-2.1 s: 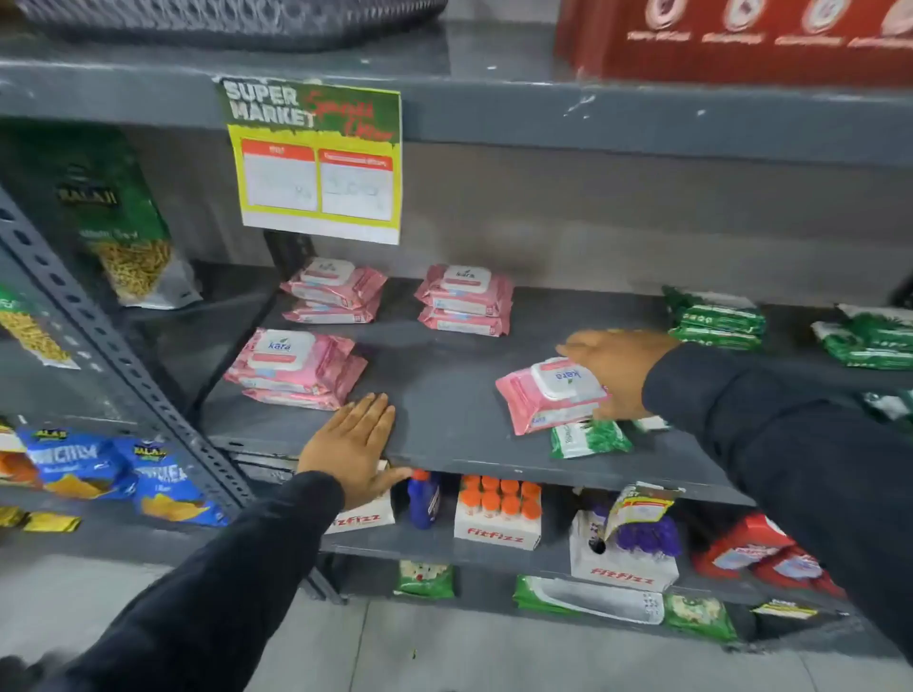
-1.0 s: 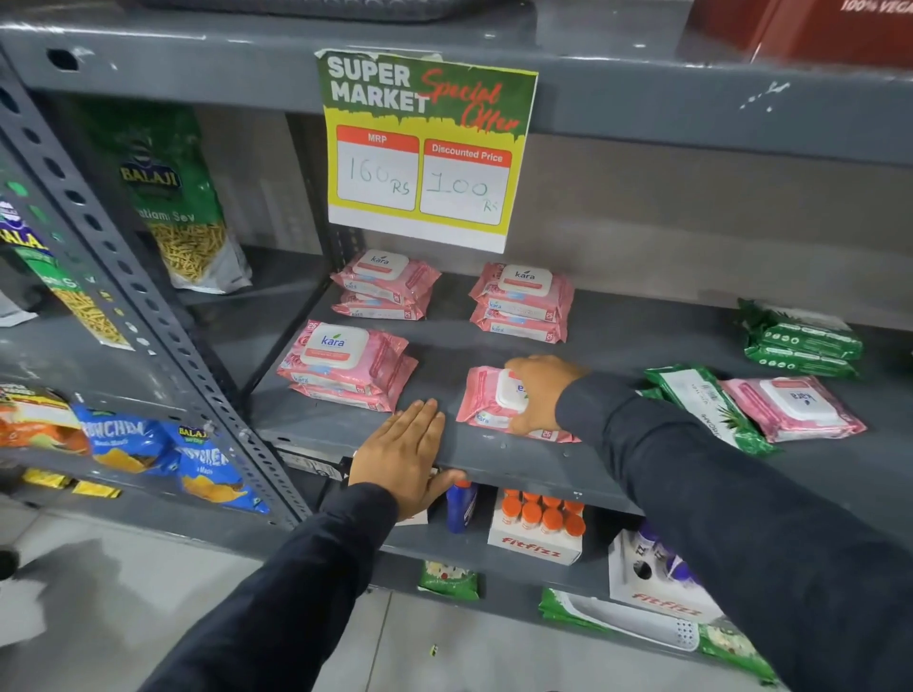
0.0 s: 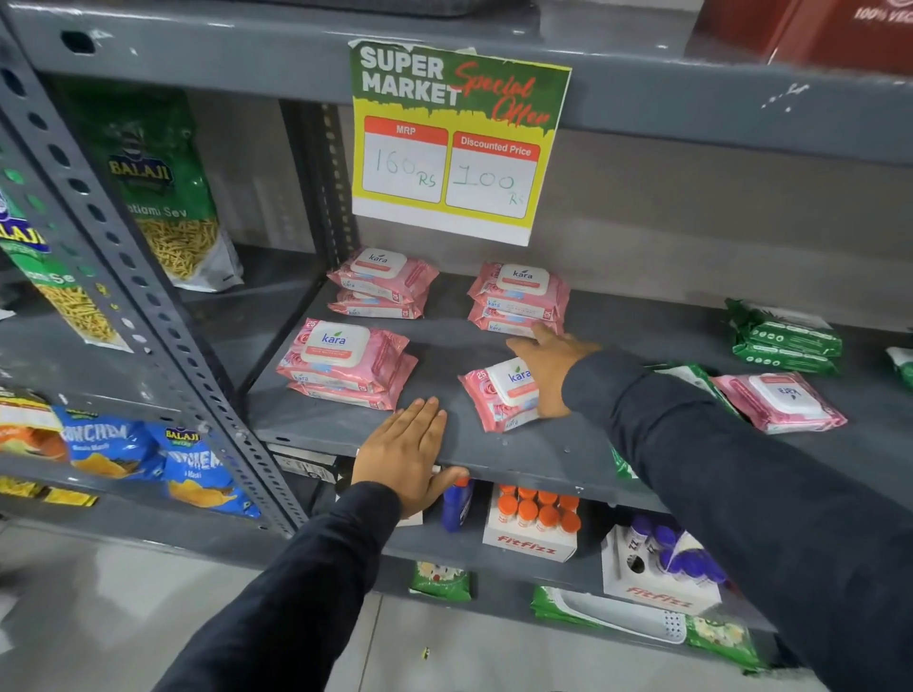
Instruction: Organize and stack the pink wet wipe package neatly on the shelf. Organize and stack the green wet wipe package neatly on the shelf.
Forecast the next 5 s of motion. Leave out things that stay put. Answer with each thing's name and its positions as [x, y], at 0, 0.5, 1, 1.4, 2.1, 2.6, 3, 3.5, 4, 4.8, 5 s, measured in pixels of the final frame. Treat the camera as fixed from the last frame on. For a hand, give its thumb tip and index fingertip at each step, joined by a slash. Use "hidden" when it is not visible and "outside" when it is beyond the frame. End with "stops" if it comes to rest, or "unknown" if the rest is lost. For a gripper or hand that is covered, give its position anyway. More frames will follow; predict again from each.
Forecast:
pink wet wipe pack: [780, 401] [780, 401] [780, 401] [768, 404] [722, 340] [501, 366] [505, 367] [510, 370] [519, 368] stops
right hand: [533, 411]/[518, 349] [520, 421]/[528, 374] [566, 363]/[586, 310] [782, 433]/[752, 372] [686, 362]/[718, 328] [497, 396]/[489, 324] [507, 395]/[501, 311] [538, 395]/[495, 334] [508, 397]/[537, 339] [583, 336]/[616, 281] [654, 384]/[667, 329]

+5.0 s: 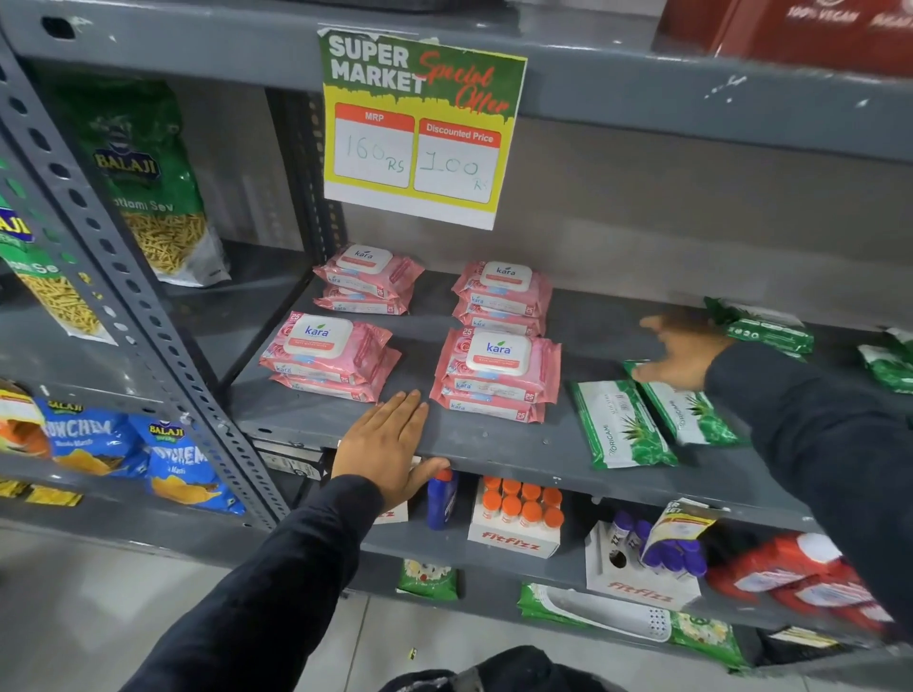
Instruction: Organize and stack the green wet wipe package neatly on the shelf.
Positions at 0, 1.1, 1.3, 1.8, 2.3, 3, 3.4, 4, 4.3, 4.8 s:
green wet wipe pack: [683, 407] [755, 417] [795, 427] [843, 446] [842, 446] [829, 447] [821, 437] [862, 459] stops
green wet wipe pack: [622, 422] [622, 422] [622, 422] [622, 422] [622, 422] [622, 422] [622, 422] [622, 422] [615, 416] [700, 414]
left hand: [445, 457]/[416, 409] [572, 515]/[536, 452] [574, 513]/[535, 450] [576, 513]/[541, 443] [574, 513]/[543, 440] [567, 515]/[540, 442] stops
right hand: [630, 377]/[644, 324] [683, 434]/[707, 401] [742, 453]/[751, 400] [820, 471]/[792, 395] [789, 459]/[811, 393] [833, 465]/[798, 408] [800, 462]/[817, 421] [641, 467]/[665, 396] [587, 466]/[641, 389] [723, 464]/[744, 377]

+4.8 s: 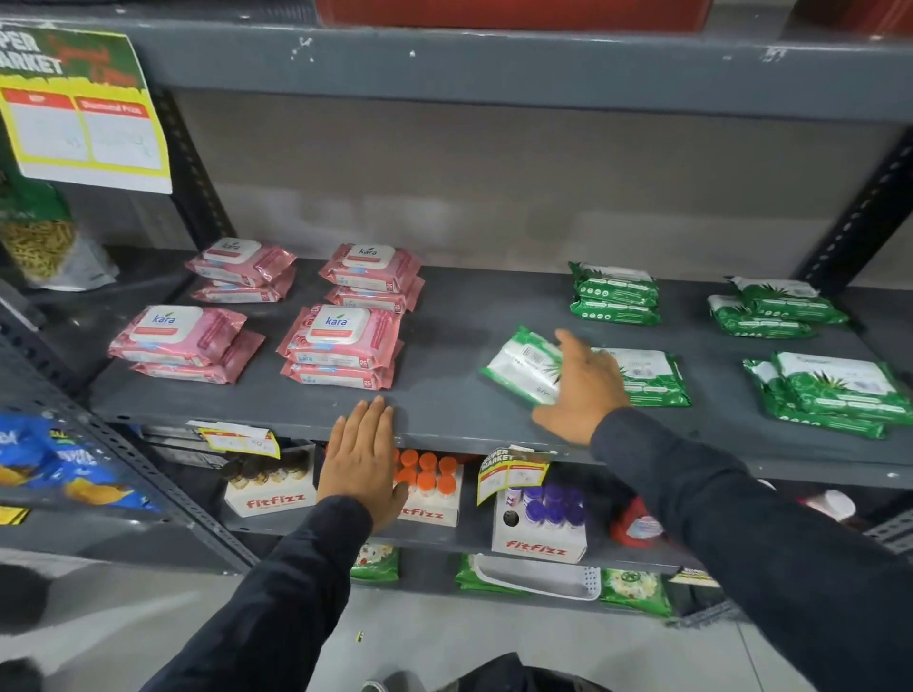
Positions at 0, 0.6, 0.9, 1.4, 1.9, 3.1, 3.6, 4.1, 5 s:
green wet wipe pack: [536, 368] [620, 359] [625, 354] [626, 361] [625, 360] [613, 361] [622, 361] stops
left hand: [411, 475]/[388, 405] [413, 475]/[387, 405] [415, 473]/[389, 404] [414, 472]/[388, 404] [414, 475]/[389, 406] [406, 488]/[385, 416] [407, 490]/[383, 418] [411, 511]/[379, 425] [419, 495]/[386, 415]
right hand: [545, 410]/[567, 329] [643, 396]/[629, 320] [621, 378]/[655, 313] [673, 373]/[635, 320] [629, 394]/[661, 347] [615, 412]/[606, 347] [824, 434]/[827, 345] [847, 413]/[821, 354] [787, 428]/[790, 356]

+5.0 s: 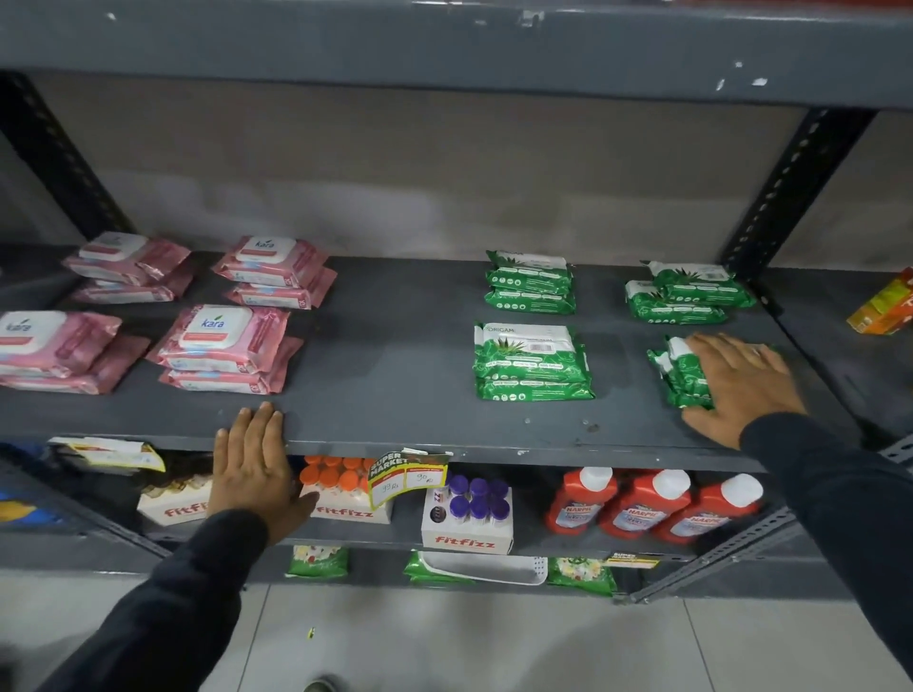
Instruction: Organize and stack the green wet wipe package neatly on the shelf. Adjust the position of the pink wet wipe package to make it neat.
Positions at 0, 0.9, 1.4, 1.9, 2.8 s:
pink wet wipe pack: [218, 337] [218, 337] [224, 344] [236, 345] [251, 340]
left hand: [313, 502]/[275, 420] [289, 469]/[281, 413] [253, 326]/[240, 308] [259, 327]/[247, 310] [76, 321]/[64, 326]
right hand: [686, 416]/[692, 343] [395, 393]/[409, 360] [397, 395]/[412, 362] [398, 398]/[412, 364] [391, 395]/[419, 367]

